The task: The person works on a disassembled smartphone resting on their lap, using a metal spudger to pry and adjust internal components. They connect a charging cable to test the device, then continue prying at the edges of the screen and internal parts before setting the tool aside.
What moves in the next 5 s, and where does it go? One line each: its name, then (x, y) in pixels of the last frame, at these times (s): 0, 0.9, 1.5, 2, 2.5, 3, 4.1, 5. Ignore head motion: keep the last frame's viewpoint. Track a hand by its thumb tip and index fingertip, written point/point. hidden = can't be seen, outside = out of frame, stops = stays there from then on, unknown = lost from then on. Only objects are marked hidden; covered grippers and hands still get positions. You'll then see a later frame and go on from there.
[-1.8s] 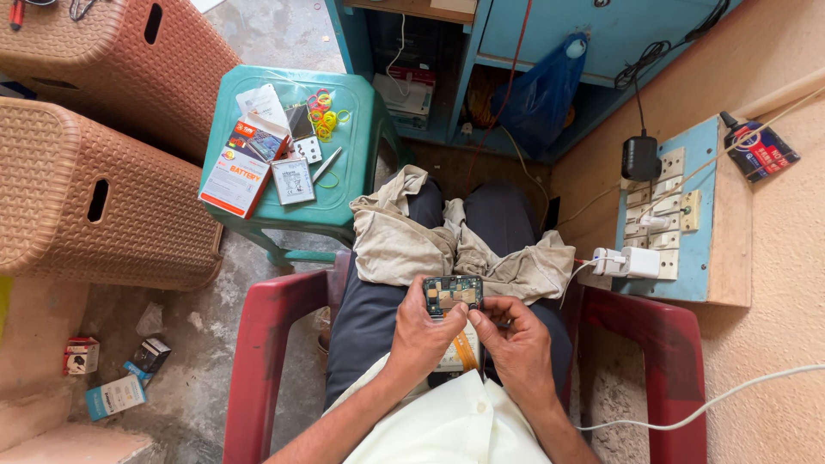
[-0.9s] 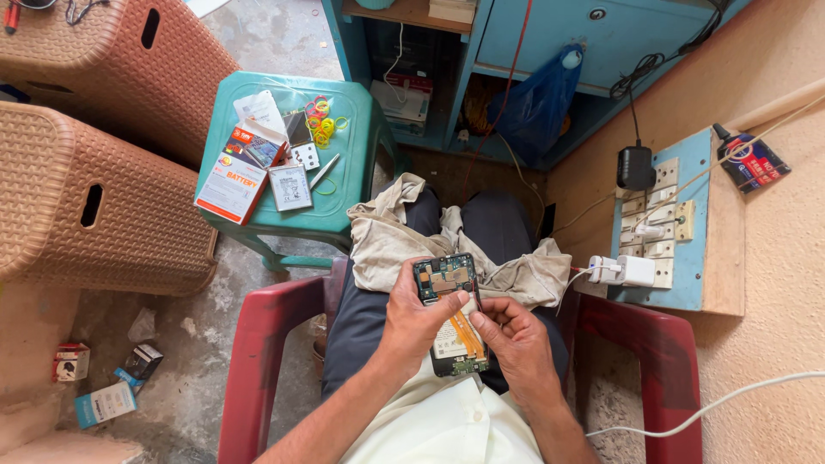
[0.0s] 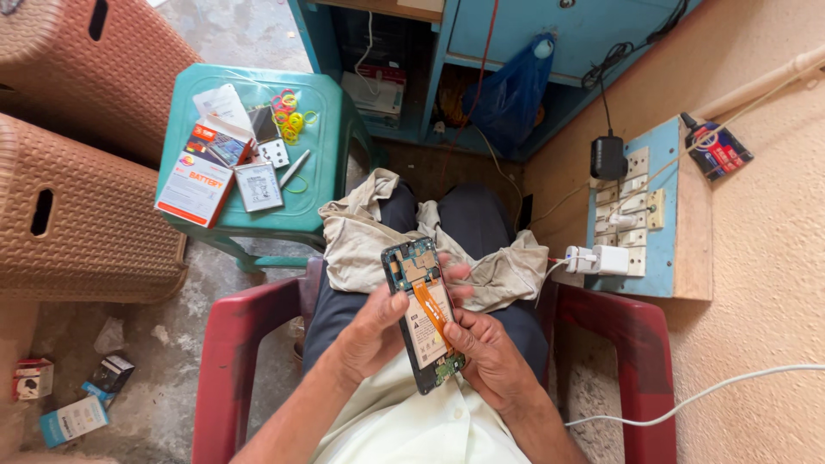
opened black smartphone: (423, 314) (404, 312) (408, 305) (386, 301) (363, 271) (304, 302) (285, 296) (317, 283)
metal tweezers (pry tool): (294, 168) (294, 168) (294, 168) (294, 168) (294, 168) (294, 168) (304, 181) (409, 318)
left hand: (397, 299)/(444, 258) (382, 320)/(446, 264) (401, 295)/(436, 263) (375, 278)/(395, 268) (351, 254)/(370, 238) (292, 278)/(322, 256) (267, 270)/(302, 257) (294, 255)/(330, 242)
right hand: (452, 326)/(432, 321) (445, 318)/(443, 288) (420, 306)/(417, 274) (441, 270)/(440, 247) outside (329, 184)/(322, 175) (312, 176)/(318, 171) (373, 307)/(369, 302)

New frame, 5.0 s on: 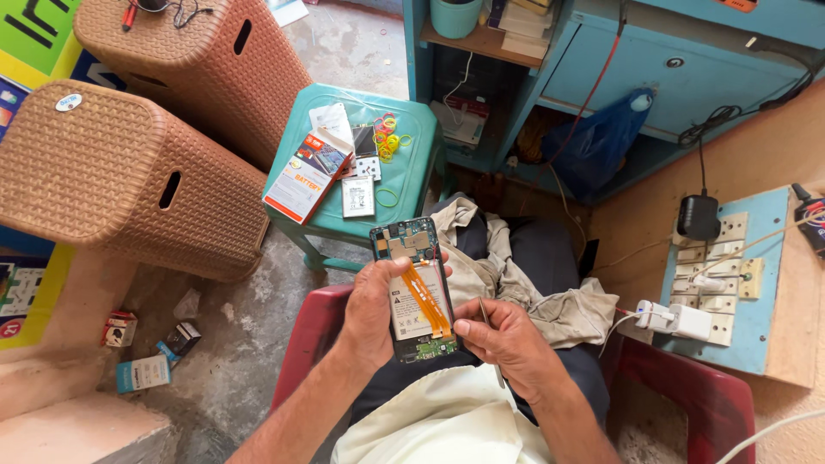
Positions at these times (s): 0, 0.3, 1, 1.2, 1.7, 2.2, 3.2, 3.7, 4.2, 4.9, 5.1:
opened black smartphone: (414, 291) (418, 294) (439, 318) (440, 319) (449, 327) (488, 359) (469, 334) (446, 353) stops
metal tweezers (pry tool): (492, 342) (492, 338) (494, 314) hidden hidden hidden (522, 331) hidden hidden hidden hidden
left hand: (403, 262)/(435, 255) (408, 266)/(435, 256) (432, 292)/(449, 281) (432, 294)/(447, 284) (445, 306)/(459, 298) (443, 323)/(487, 255) (480, 282)/(469, 271) (434, 279)/(463, 262) stops
right hand: (460, 324)/(454, 318) (460, 324)/(454, 320) (467, 292)/(482, 331) (467, 291)/(481, 330) (487, 286)/(473, 307) (493, 300)/(480, 301) (522, 297)/(504, 283) (479, 335)/(473, 304) (464, 341)/(461, 310) stops

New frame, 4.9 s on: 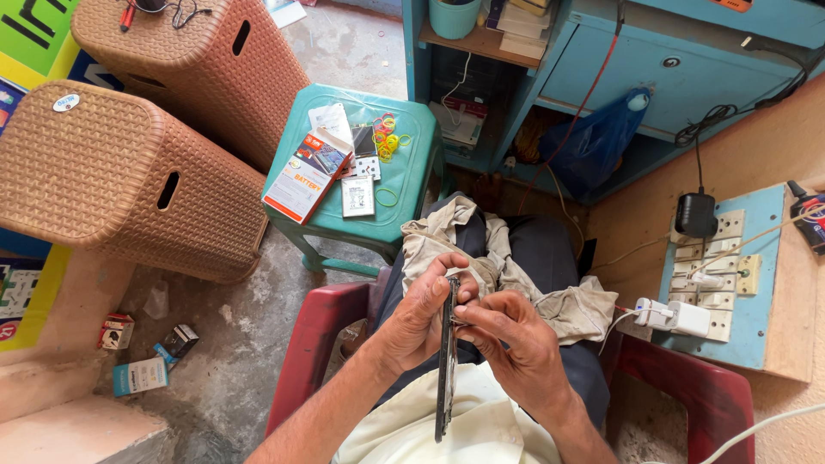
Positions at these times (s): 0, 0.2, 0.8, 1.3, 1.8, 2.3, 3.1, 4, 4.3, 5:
opened black smartphone: (446, 357) (447, 357) (449, 355) (449, 354) (454, 356) (472, 353) (463, 362) (462, 339) (459, 335) (467, 345)
metal tweezers (pry tool): hidden hidden hidden hidden hidden hidden hidden (511, 340) (538, 373) (540, 334)
left hand: (436, 282)/(463, 264) (437, 280)/(462, 264) (441, 274)/(459, 265) (441, 274)/(457, 266) (448, 275)/(457, 268) (465, 270)/(459, 271) (456, 278)/(464, 270) (469, 275)/(448, 261) (470, 276)/(444, 259) (448, 290)/(448, 258)
right hand: (461, 338)/(459, 310) (460, 336)/(459, 308) (458, 329)/(459, 300) (457, 329)/(458, 298) (462, 326)/(462, 300) (479, 317)/(478, 297) (470, 330)/(471, 303) (506, 332)/(492, 334) (555, 330)/(527, 347) (512, 322)/(526, 314)

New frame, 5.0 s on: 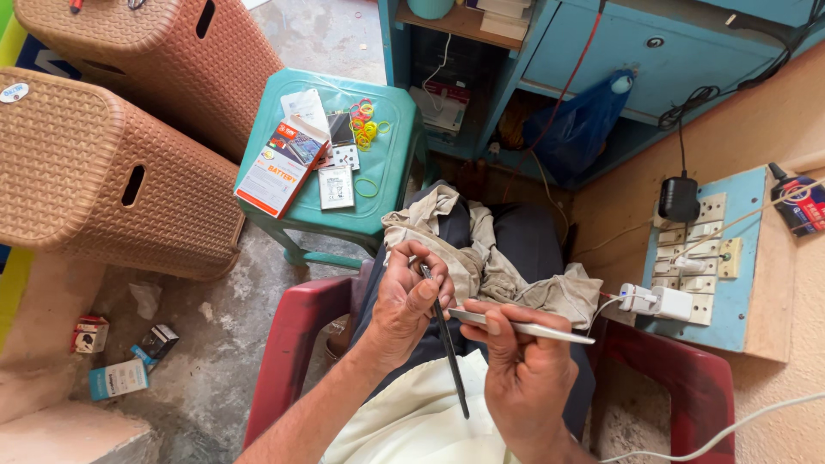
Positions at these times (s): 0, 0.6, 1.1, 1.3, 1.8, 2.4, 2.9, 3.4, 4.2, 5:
left hand: (426, 286)/(426, 251) (440, 291)/(426, 256) (454, 291)/(424, 256) (452, 291)/(423, 259) (454, 293)/(425, 260) (456, 291)/(427, 260) (458, 291)/(427, 259) (459, 292)/(427, 259) (462, 288)/(429, 257) (466, 290)/(432, 255)

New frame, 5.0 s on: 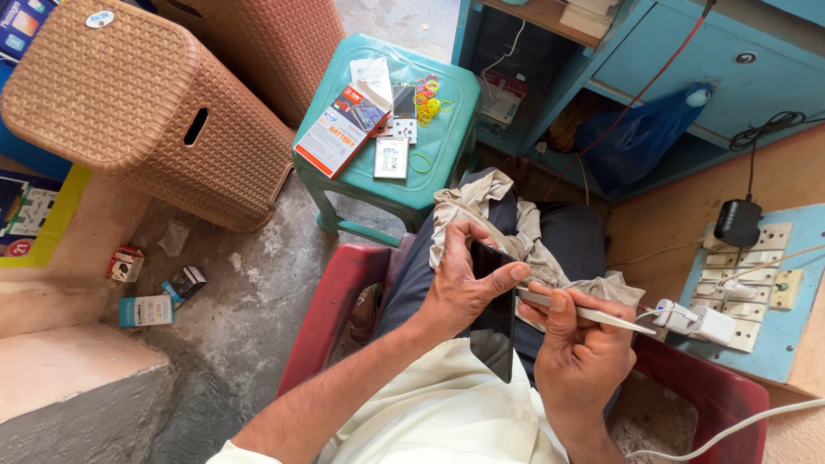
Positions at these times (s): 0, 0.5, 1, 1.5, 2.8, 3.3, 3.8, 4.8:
left hand: (523, 274)/(487, 236) (524, 272)/(488, 236) (524, 273)/(488, 237) (524, 274)/(489, 237) (524, 274)/(488, 237) (525, 274)/(488, 238) (527, 273)/(488, 238) (490, 258)/(488, 236)

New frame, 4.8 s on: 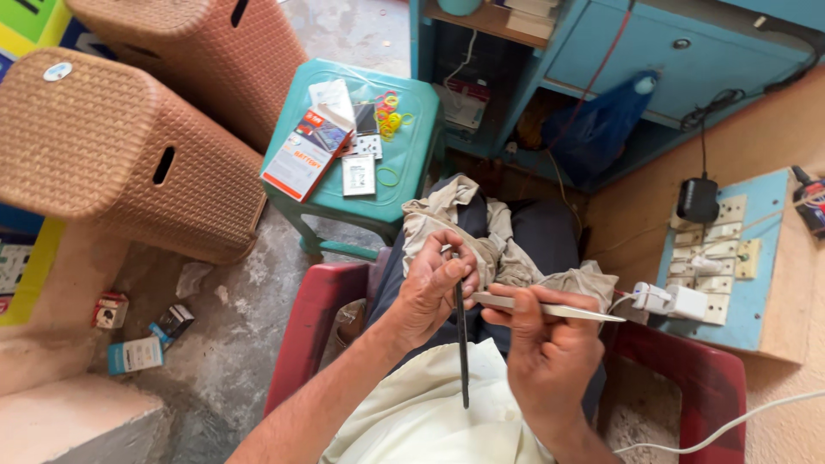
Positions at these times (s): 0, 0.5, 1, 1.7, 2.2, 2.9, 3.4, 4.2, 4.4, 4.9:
opened black smartphone: (462, 329) (464, 328) (469, 323) (464, 319) (465, 317) (464, 316) (466, 312) (409, 297) (416, 288) (444, 263)
metal tweezers (pry tool): (547, 309) (532, 312) (539, 315) (549, 307) (552, 304) (552, 302) (560, 294) (458, 335) (471, 328) (497, 298)
left hand: (457, 264)/(457, 243) (459, 269)/(461, 243) (474, 275)/(454, 239) (492, 275)/(453, 241) (494, 275)/(456, 240) (495, 274)/(455, 241) (496, 271)/(451, 241) (351, 232)/(402, 187) (382, 237)/(413, 178) (437, 242)/(450, 209)
right hand: (521, 297)/(536, 292) (503, 301)/(520, 294) (509, 302)/(527, 300) (521, 294)/(537, 292) (525, 293)/(538, 290) (524, 292)/(538, 289) (542, 280)/(552, 279) (442, 332)/(434, 327) (452, 323)/(447, 317) (470, 305)/(469, 293)

